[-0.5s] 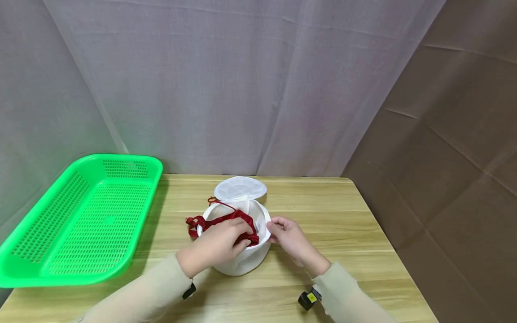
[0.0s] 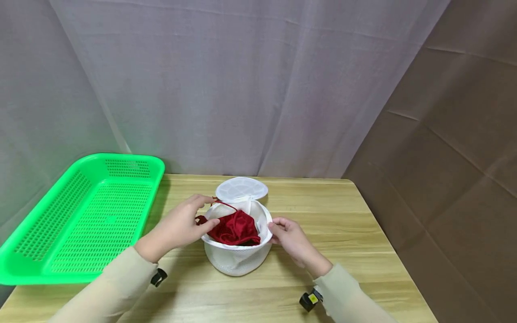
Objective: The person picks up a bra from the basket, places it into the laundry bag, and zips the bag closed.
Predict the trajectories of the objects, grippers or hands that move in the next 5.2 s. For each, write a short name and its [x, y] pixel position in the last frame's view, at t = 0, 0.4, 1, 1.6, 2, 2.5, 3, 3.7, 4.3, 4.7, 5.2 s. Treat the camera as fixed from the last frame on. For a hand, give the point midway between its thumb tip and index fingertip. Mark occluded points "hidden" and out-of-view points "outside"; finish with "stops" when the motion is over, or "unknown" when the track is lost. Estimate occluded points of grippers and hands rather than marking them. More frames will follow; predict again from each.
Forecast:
left hand: [227, 212] [210, 216] [212, 223] [206, 218] [207, 210] [220, 200] [235, 203] [235, 228] [215, 209] stops

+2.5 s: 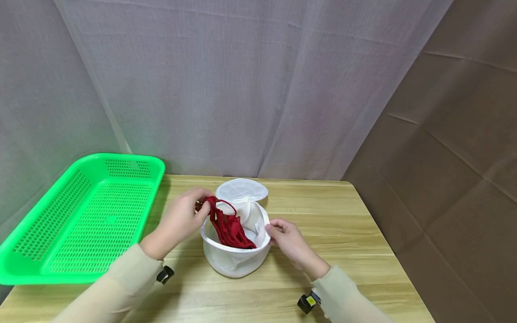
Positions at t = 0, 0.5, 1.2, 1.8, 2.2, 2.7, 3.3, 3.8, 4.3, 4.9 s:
red bra: [229, 229] [233, 231] [234, 238] [229, 236] [229, 236] [230, 234] [224, 220] [226, 225] stops
white mesh laundry bag: [236, 243] [237, 244] [237, 245] [235, 245] [235, 245] [235, 243] [234, 231] [232, 234] [232, 237] [233, 238]
left hand: [220, 201] [235, 205] [235, 229] [215, 210] [217, 214] [216, 212] [206, 207] [211, 214] [210, 202] [218, 199]
right hand: [274, 226] [273, 227] [272, 227] [272, 227] [272, 227] [273, 226] [282, 216] [279, 218] stops

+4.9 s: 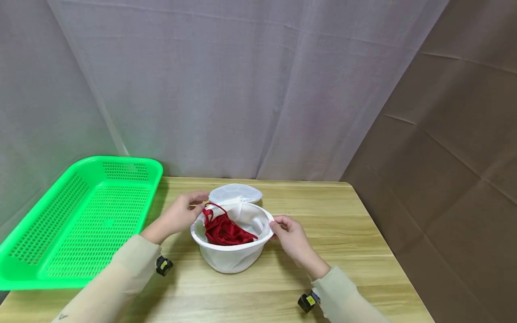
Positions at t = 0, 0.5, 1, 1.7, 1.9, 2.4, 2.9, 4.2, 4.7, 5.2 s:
left hand: [216, 201] [215, 207] [203, 210] [187, 197] [192, 193] [217, 188] [228, 194] [210, 214] [219, 223] [207, 215]

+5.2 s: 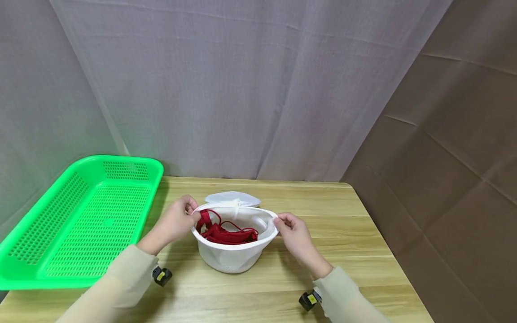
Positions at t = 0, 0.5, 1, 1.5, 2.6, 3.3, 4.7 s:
left hand: [208, 215] [211, 214] [210, 191] [211, 194] [214, 194] [214, 190] [212, 189]

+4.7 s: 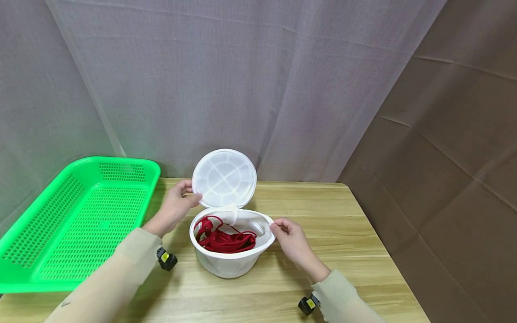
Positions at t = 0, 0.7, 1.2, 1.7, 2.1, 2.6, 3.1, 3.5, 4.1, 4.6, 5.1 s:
left hand: [209, 191] [210, 193] [209, 201] [209, 212] [207, 219] [205, 215] [211, 210] [216, 213] [219, 215] [224, 215] [230, 213]
right hand: [278, 224] [278, 225] [278, 225] [278, 224] [277, 225] [278, 225] [277, 223] [274, 221] [271, 227] [268, 231] [271, 217]

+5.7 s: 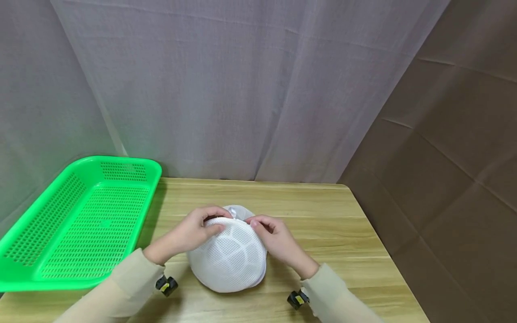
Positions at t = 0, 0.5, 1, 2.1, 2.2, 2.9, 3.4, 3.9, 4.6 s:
white mesh laundry bag: [228, 251] [226, 254] [224, 256] [223, 254] [223, 254] [226, 263] [224, 264] [222, 263] [220, 258]
left hand: [238, 223] [238, 219] [238, 220] [231, 219] [230, 218] [238, 222] [237, 224] [234, 221] [228, 209]
right hand: [257, 222] [258, 224] [256, 225] [267, 225] [267, 224] [261, 221] stops

